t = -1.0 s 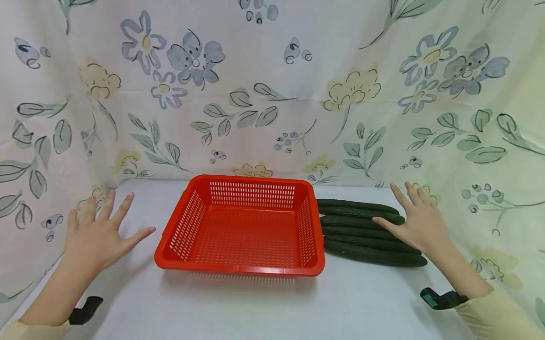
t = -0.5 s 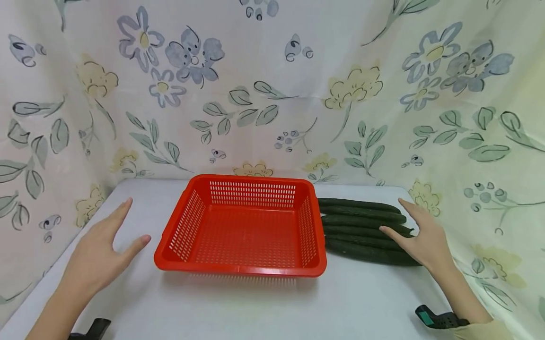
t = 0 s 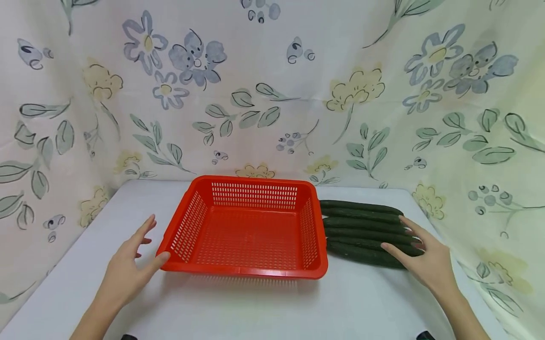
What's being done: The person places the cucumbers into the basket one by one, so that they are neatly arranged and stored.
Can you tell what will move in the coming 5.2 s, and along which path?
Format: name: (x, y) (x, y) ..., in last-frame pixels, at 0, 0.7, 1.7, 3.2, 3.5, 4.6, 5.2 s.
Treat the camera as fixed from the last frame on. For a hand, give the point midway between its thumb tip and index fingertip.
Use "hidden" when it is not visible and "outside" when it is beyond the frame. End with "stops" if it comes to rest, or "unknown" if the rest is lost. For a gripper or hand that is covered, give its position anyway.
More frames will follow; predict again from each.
dark green cucumber: (376, 256) (376, 256) (380, 259) (380, 256) (383, 252) (392, 231) (394, 223)
left hand: (160, 232) (171, 240) (178, 245) stops
right hand: (392, 231) (376, 248) (372, 261) (373, 257) (377, 253) (390, 232) (392, 225)

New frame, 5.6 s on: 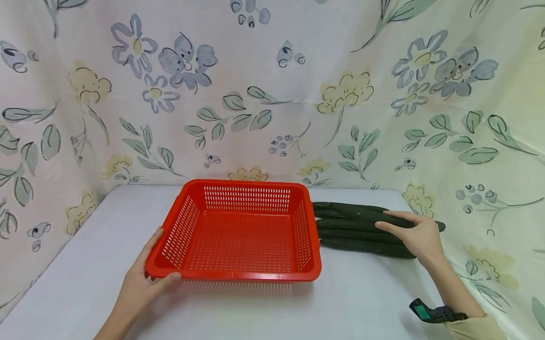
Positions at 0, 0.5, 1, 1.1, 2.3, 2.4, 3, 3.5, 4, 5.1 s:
dark green cucumber: (386, 217) (380, 213) (363, 208) (361, 207) (331, 196) (328, 195) (318, 189) (310, 185) (302, 180) (258, 172)
right hand: (384, 220) (377, 215) (360, 209) (358, 208) (327, 196) (325, 195) (314, 189) (308, 184) (300, 180) (253, 171)

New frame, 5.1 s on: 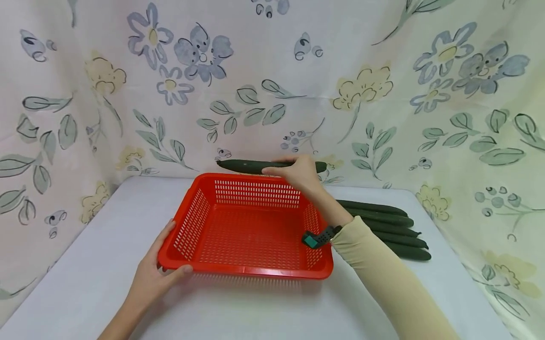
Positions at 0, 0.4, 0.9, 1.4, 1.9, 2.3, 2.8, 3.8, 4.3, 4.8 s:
dark green cucumber: (271, 168) (259, 174) (250, 183) (252, 196) (253, 202) (254, 211) stops
right hand: (266, 167) (253, 172) (246, 181) (245, 196) (246, 203) (247, 200) (246, 193) (270, 178) (307, 186) (344, 202)

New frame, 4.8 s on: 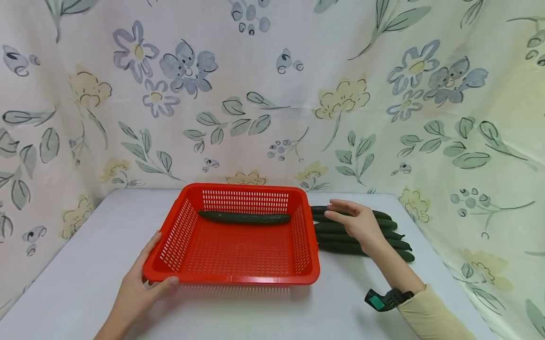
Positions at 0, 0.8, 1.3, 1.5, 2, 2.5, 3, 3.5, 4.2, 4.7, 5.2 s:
dark green cucumber: (364, 249) (364, 249) (364, 249) (365, 248) (366, 252) (366, 253) (365, 253) (364, 250) (361, 238) (362, 218) (361, 212)
right hand: (329, 207) (375, 244) (371, 250) (368, 252) (365, 256) (365, 255) (365, 256) (368, 254) (372, 241) (375, 221) (370, 214)

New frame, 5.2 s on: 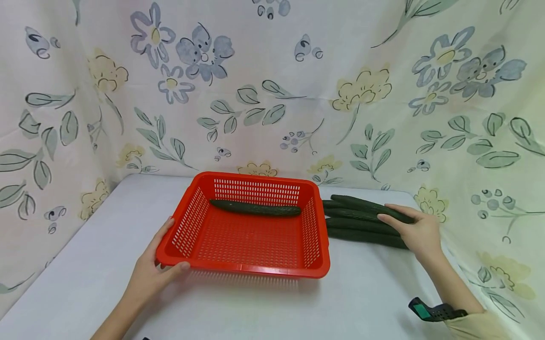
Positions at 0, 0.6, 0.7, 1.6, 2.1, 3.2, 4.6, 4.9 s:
dark green cucumber: (379, 209) (358, 199) (353, 197) (315, 178) (301, 170) (254, 169) (253, 194) (253, 201)
right hand: (385, 211) (362, 201) (357, 199) (321, 180) (305, 171) (259, 169) (254, 195) (254, 200)

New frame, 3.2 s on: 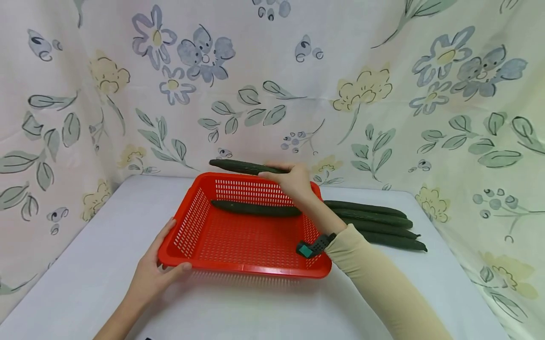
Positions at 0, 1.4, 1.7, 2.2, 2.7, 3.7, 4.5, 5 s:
dark green cucumber: (255, 169) (255, 195) (254, 201) (256, 206) (258, 217) (257, 232) stops
right hand: (260, 170) (255, 195) (255, 201) (255, 205) (256, 203) (255, 188) (309, 186) (350, 199)

